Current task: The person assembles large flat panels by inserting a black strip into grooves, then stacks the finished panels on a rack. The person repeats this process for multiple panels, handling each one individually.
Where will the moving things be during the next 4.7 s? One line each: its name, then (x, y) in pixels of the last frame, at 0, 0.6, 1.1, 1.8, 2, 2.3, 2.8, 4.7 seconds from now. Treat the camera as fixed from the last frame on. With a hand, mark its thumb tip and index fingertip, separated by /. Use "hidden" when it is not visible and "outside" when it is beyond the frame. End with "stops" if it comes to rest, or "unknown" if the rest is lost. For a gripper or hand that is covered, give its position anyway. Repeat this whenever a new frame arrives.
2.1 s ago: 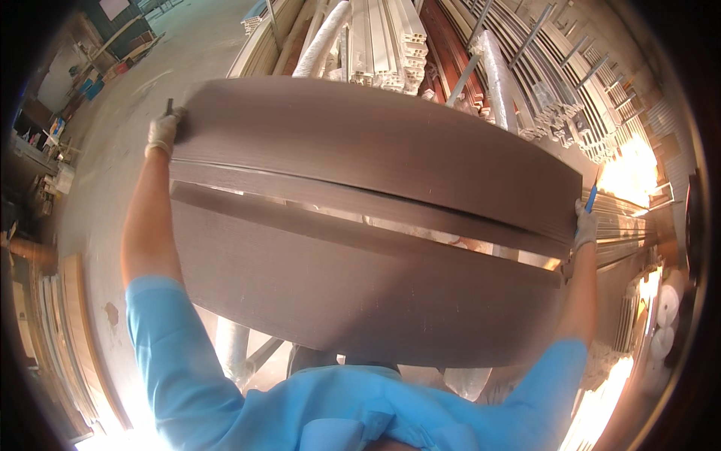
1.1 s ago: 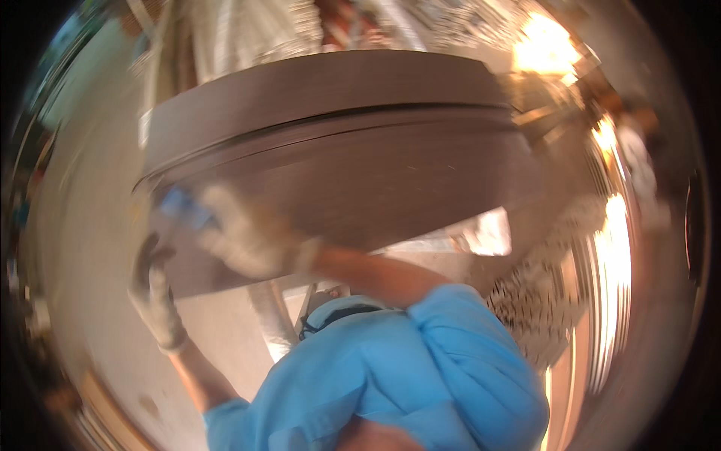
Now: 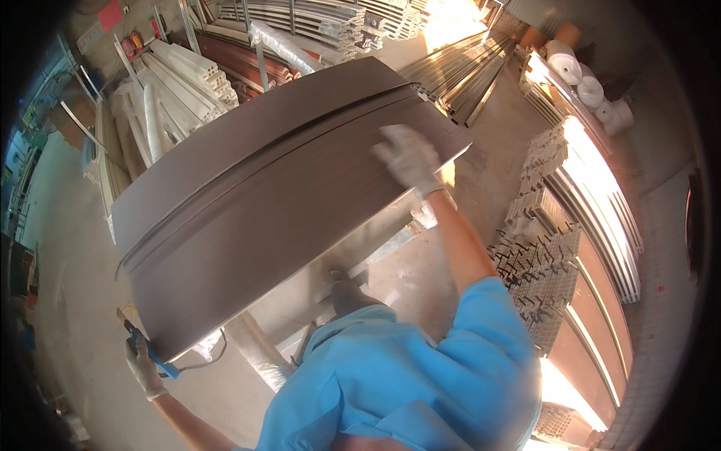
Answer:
dark brown grooved panel: (287, 220) (305, 215) stops
blue utility knife: (149, 350) (120, 411) (170, 325) (405, 89) (395, 115) (410, 131) (406, 137) (446, 112)
black rubber strip: (208, 362) (170, 398) (108, 289) (310, 162) (260, 212) (215, 254) (213, 248) (355, 140)
small dark metal hand tool: hidden hidden hidden hidden (378, 112) (283, 152) (258, 194) hidden
left hand: (138, 336)/(142, 340) (102, 408)/(100, 402) (27, 193)/(21, 173) (414, 95)/(407, 83) (385, 108)/(371, 102) (282, 150)/(275, 142) (274, 175)/(271, 178) (395, 128)/(389, 124)
right hand: (376, 150)/(386, 132) (329, 153)/(329, 137) (430, 101)/(427, 89) (420, 85)/(398, 81) (412, 73)/(398, 81) (397, 112)/(398, 105) (408, 124)/(391, 126) (436, 109)/(433, 111)

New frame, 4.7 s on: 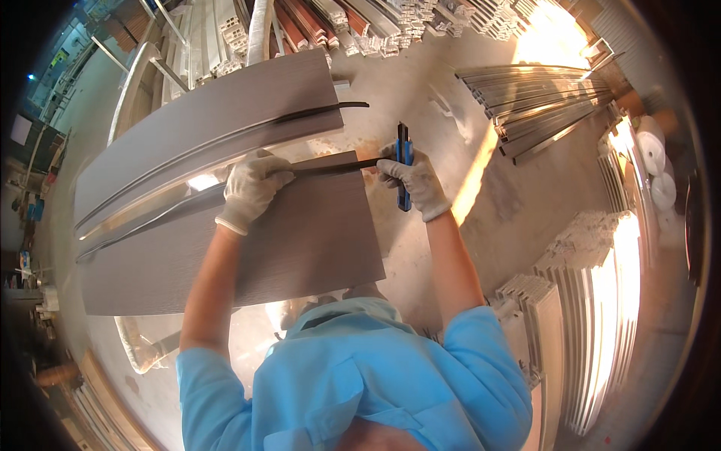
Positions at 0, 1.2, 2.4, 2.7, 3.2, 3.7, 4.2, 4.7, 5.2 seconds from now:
blue utility knife: (403, 167) (402, 172) (392, 166) (404, 162) (372, 135) (354, 148) (351, 147) (341, 167) (378, 164)
black rubber strip: (203, 197) (242, 192) (257, 185) (255, 185) (234, 192) (229, 196) (232, 198) (236, 203) (241, 199)
left hand: (290, 177)/(287, 168) (355, 205)/(346, 172) (361, 199)/(352, 169) (359, 199)/(352, 170) (356, 176)/(348, 161) (253, 193)/(247, 175) (231, 201)/(221, 192) (231, 207)/(224, 205) (228, 206)/(219, 206)
right hand: (384, 158)/(384, 158) (382, 173)/(379, 172) (376, 171)/(371, 175) (397, 144)/(389, 149) (388, 110)/(375, 104) (363, 160)/(360, 142) (352, 157)/(345, 140) (339, 174)/(328, 161) (380, 174)/(366, 158)

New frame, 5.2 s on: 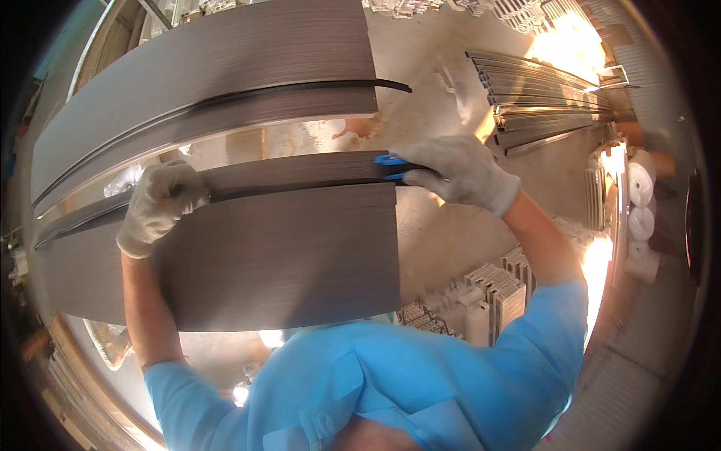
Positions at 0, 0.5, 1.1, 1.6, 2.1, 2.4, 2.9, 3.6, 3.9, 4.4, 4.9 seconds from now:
blue utility knife: (408, 168) (394, 159) (344, 166) (271, 168) (200, 184) (147, 190) (158, 180) (153, 184) (137, 191) (72, 214) (60, 215)
black rubber strip: (225, 194) (226, 189) (233, 186) (209, 175) (202, 172) (184, 167) (166, 172) (163, 181) (175, 188) (163, 172) (161, 163)
left hand: (207, 198)/(195, 196) (212, 194)/(199, 193) (212, 192)/(203, 192) (137, 200)/(135, 197) (108, 205)/(108, 208) (112, 203)/(111, 201) (48, 242)/(48, 240) (47, 236)/(49, 234) (44, 236)/(49, 233) (44, 234)/(50, 229) (45, 229)/(50, 224)
right hand: (408, 180)/(394, 157) (393, 171)/(382, 148) (328, 174)/(316, 154) (269, 178)/(263, 158) (193, 196)/(190, 177) (145, 200)/(140, 186) (159, 193)/(155, 174) (159, 196)/(145, 178) (142, 203)/(131, 186) (71, 224)/(71, 208) (60, 225)/(61, 210)

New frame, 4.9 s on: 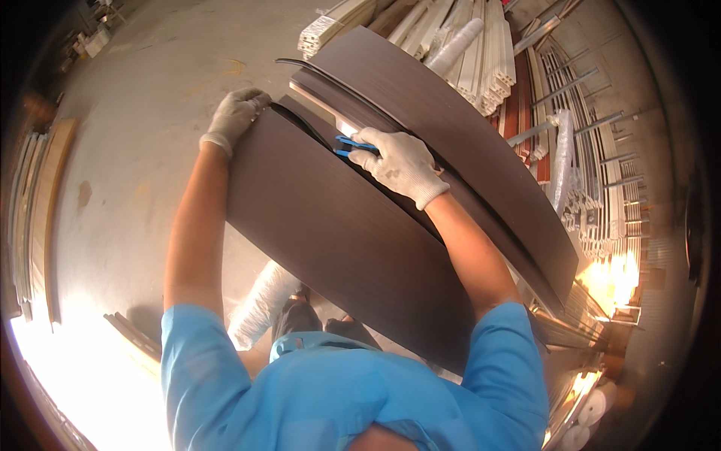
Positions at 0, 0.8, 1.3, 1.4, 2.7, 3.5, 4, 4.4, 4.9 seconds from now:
blue utility knife: (358, 147) (332, 124) (315, 111) (300, 102) (535, 331) (457, 433) (439, 415) (278, 352) (249, 287)
black rubber strip: (377, 186) (387, 181) (390, 178) (387, 173) (450, 218) stops
left hand: (267, 95)/(267, 98) (267, 99)/(267, 104) (266, 109)/(271, 109) (268, 105)/(272, 108) (310, 125)/(306, 118) (523, 348)/(529, 336) (417, 401)/(424, 391) (255, 336)/(265, 321) (234, 148)/(239, 131)
right hand: (353, 156)/(357, 142) (318, 126)/(326, 114) (307, 117)/(316, 104) (297, 110)/(307, 97) (527, 336)/(540, 324) (465, 428)/(468, 424) (432, 422)/(450, 413) (275, 371)/(286, 342) (241, 320)/(248, 308)

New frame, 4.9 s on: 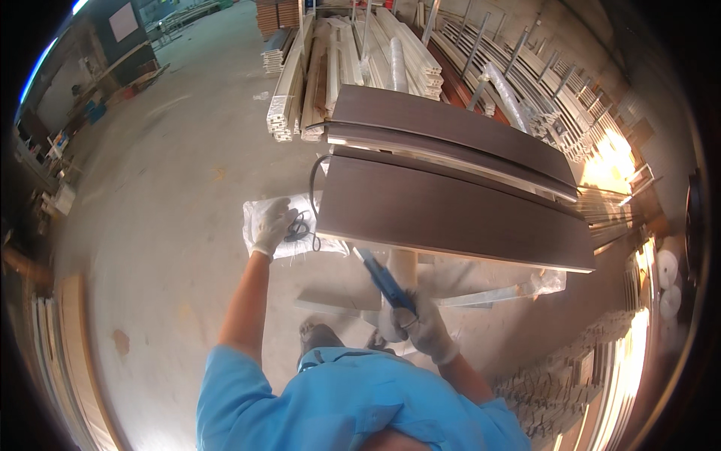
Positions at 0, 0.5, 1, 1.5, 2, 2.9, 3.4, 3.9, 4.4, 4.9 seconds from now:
blue utility knife: (385, 282) (320, 244) (310, 204) (339, 294) (340, 305) (401, 252) (590, 383) (503, 357) (516, 414) outside
black rubber strip: (464, 180) (464, 180) (464, 186) (446, 175) stops
long black rubber strip from coil: hidden hidden (291, 230) (260, 190) (249, 178) (339, 272) (458, 262) (409, 285) (387, 295) (373, 291)
small dark metal hand tool: hidden hidden hidden (260, 136) (226, 122) hidden hidden hidden hidden hidden
left hand: (295, 211)/(288, 199) (309, 199)/(313, 192) (306, 193)/(306, 202) (257, 148)/(261, 153) (235, 124)/(238, 128) (303, 275)/(304, 269) (324, 282)/(330, 295) (432, 306)/(431, 294) (417, 294)/(422, 288) (409, 289)/(413, 281)
right hand: (393, 311)/(391, 301) (321, 265)/(328, 261) (318, 223)/(331, 219) (341, 299)/(350, 302) (338, 314)/(346, 320) (371, 253)/(379, 258) (596, 359)/(584, 364) (501, 350)/(496, 349) (510, 417)/(511, 413) outside

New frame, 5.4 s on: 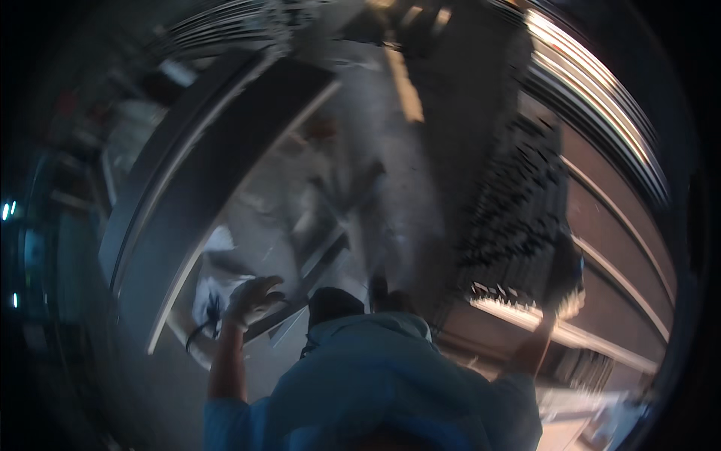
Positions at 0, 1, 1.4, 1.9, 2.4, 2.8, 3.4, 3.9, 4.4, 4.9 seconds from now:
dark brown grooved panel: (163, 147) (163, 147) (163, 147) (163, 147) (163, 147) (163, 147) (180, 149) (176, 167) hidden hidden
dark brown grooved panel: (208, 180) (230, 206) (238, 228) (185, 179) (192, 170) (190, 162) (201, 159) (201, 168) (247, 182) (416, 281)
black rubber strip: (148, 237) (148, 237) (192, 196) (144, 156) (153, 147) (157, 142) (169, 132) (167, 144) (195, 142) (449, 250)
left hand: (280, 296)/(277, 282) (116, 306)/(115, 315) (137, 339)/(150, 343) (101, 293)/(113, 309) (104, 283)/(115, 300) (103, 285)/(109, 293) (102, 288)/(110, 290) (105, 285)/(117, 288) (96, 274)/(109, 271) (133, 171)/(150, 168)
right hand: (572, 276)/(577, 278) (325, 60)/(332, 56) (321, 60)/(339, 63) (249, 36)/(268, 38) (243, 41)/(263, 40) (245, 45)/(264, 40) (247, 43)/(265, 45) (252, 43)/(275, 48) (392, 36)/(408, 45) (620, 333)/(617, 321)

